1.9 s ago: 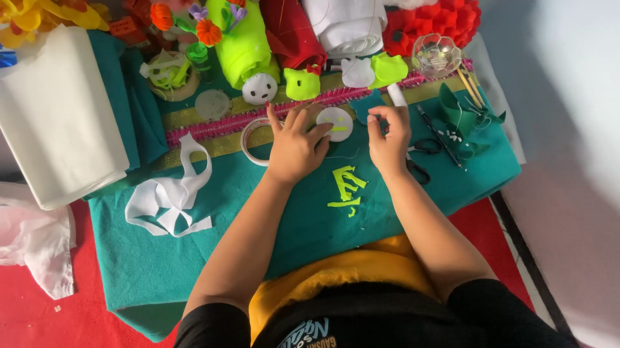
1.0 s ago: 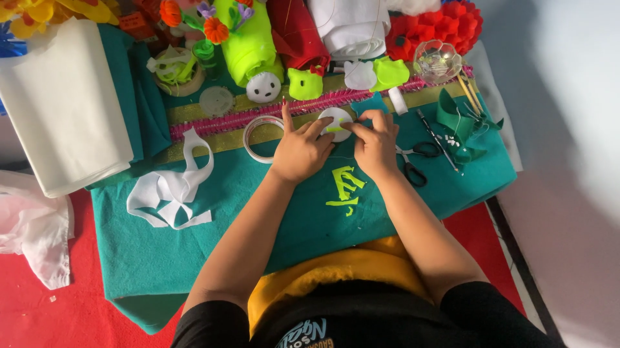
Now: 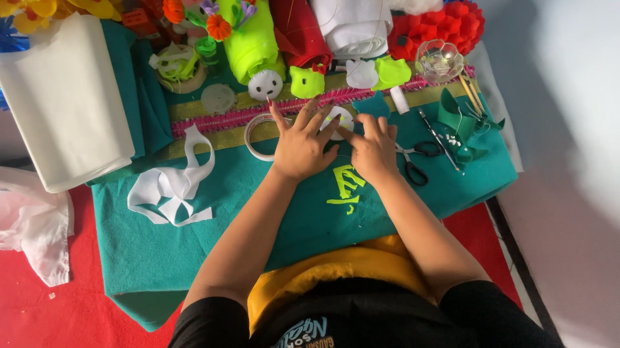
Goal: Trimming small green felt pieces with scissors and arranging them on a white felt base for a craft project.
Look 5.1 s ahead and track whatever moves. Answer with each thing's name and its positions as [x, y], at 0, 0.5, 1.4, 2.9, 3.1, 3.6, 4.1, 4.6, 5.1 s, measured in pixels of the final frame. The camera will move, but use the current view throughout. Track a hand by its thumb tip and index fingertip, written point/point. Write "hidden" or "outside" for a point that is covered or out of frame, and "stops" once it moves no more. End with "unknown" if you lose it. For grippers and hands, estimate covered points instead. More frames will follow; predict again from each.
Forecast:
black-handled scissors: [413, 159] [413, 159] [413, 159] [424, 141] [421, 142] [403, 143] stops
left hand: [333, 143]/[336, 120] [332, 145]/[327, 124] [329, 126]/[313, 136] [331, 171]/[329, 161] stops
right hand: [356, 138]/[337, 129] [353, 134]/[342, 130] [366, 123]/[366, 119] [432, 153]/[438, 141] [412, 151]/[432, 142] [400, 154]/[417, 139] stops

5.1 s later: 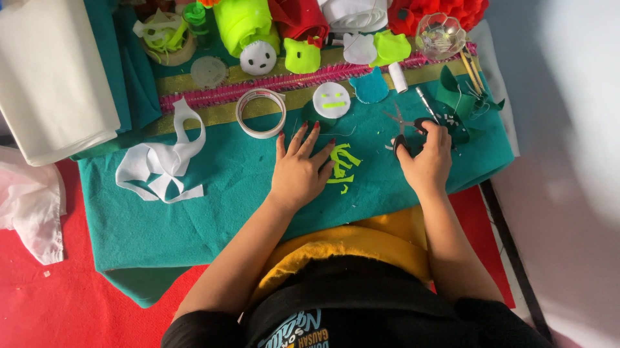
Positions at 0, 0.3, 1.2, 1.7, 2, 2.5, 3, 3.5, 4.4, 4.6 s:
left hand: [331, 162]/[333, 145] [331, 162]/[333, 144] [321, 153]/[320, 141] [324, 152]/[312, 155] [310, 148]/[316, 138] [310, 151]/[314, 131] [319, 152]/[316, 138] [312, 149]/[317, 137] [330, 148]/[321, 121] [337, 129]/[318, 96]

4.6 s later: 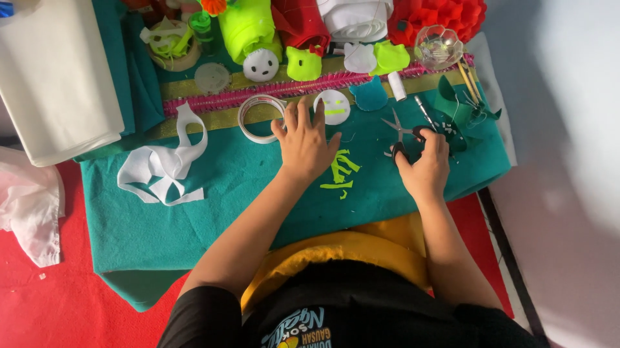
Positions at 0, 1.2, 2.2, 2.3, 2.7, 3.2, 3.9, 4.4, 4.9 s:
black-handled scissors: [404, 134] [404, 134] [426, 131] [421, 133] [408, 132] [418, 132] [441, 133] [445, 137] [438, 135]
left hand: [337, 135]/[320, 102] [336, 122]/[326, 101] [334, 122]/[317, 96] [335, 124]/[318, 96] [346, 129]/[320, 91] [364, 164]/[327, 104] [316, 125]/[320, 113] [314, 119]/[319, 111] [314, 119]/[317, 102]
right hand: [399, 150]/[418, 135] [400, 147]/[419, 134] [407, 146]/[437, 126] [405, 146]/[433, 125] [397, 148]/[428, 124] [412, 143]/[424, 132] [436, 143]/[441, 134] [429, 144]/[440, 140] [425, 144]/[436, 140]

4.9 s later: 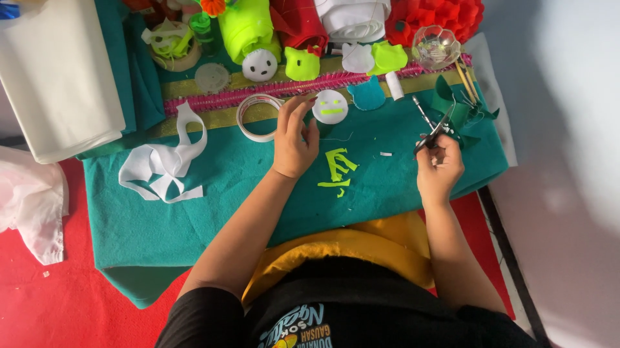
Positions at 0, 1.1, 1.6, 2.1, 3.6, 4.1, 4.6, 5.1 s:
black-handled scissors: [435, 132] [417, 137] [413, 144] [417, 139] [405, 133] stops
left hand: [310, 117]/[313, 100] [327, 121]/[313, 144] [338, 147]/[336, 145] [346, 175]/[341, 145] [317, 167]/[314, 157] stops
right hand: [422, 141]/[432, 137] [413, 145]/[423, 139] [409, 150]/[415, 145] [412, 144]/[420, 141] [326, 117]/[328, 112] [332, 115]/[328, 108] [323, 120]/[327, 119] [330, 116]/[331, 114]

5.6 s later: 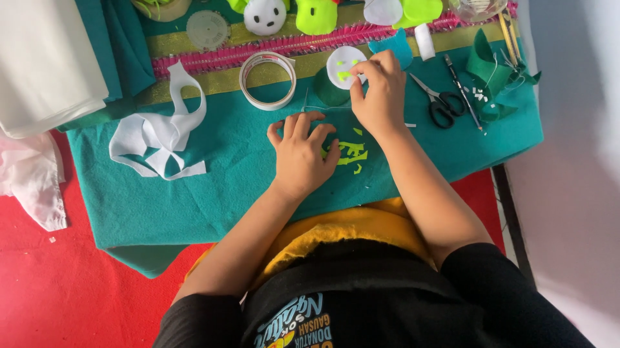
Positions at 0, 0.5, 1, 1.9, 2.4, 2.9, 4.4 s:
right hand: [356, 82]/[355, 74] [359, 87]/[343, 80] [351, 83]/[351, 79] [348, 80]/[347, 78] [352, 81]/[350, 74] [359, 84]/[342, 81] [362, 82]/[344, 83]

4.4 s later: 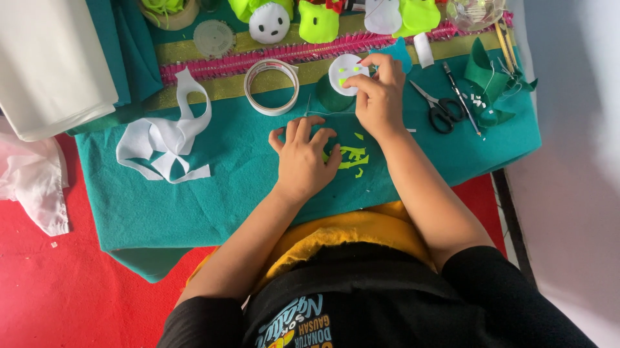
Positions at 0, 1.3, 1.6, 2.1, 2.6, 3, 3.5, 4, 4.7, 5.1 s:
black-handled scissors: [439, 108] [439, 108] [439, 108] [439, 108] [439, 108] [439, 108] [439, 108] [440, 108] [399, 176] [392, 181]
small lime green felt snippet: [358, 135] [358, 135] [358, 135] [358, 135] [368, 134] [365, 137] [355, 147] [347, 136] [372, 144] [380, 153]
thin lime green felt strip: [342, 82] [358, 78] stops
left hand: [335, 146]/[331, 136] [332, 145]/[340, 136] [332, 145]/[340, 135] [328, 138]/[337, 131] [313, 127]/[320, 122] [339, 132]/[335, 129] [357, 147]/[349, 150] [341, 135]/[344, 137] [365, 149]/[367, 153] [371, 157]/[373, 158]
right hand: [363, 87]/[346, 88] [427, 322]/[459, 340] [438, 334]/[458, 330] [371, 135]/[370, 133] [370, 132]/[372, 134] [369, 138]/[366, 136] [358, 144]/[360, 133] [445, 123]/[455, 112] [382, 201]/[397, 179] [376, 207]/[389, 186]

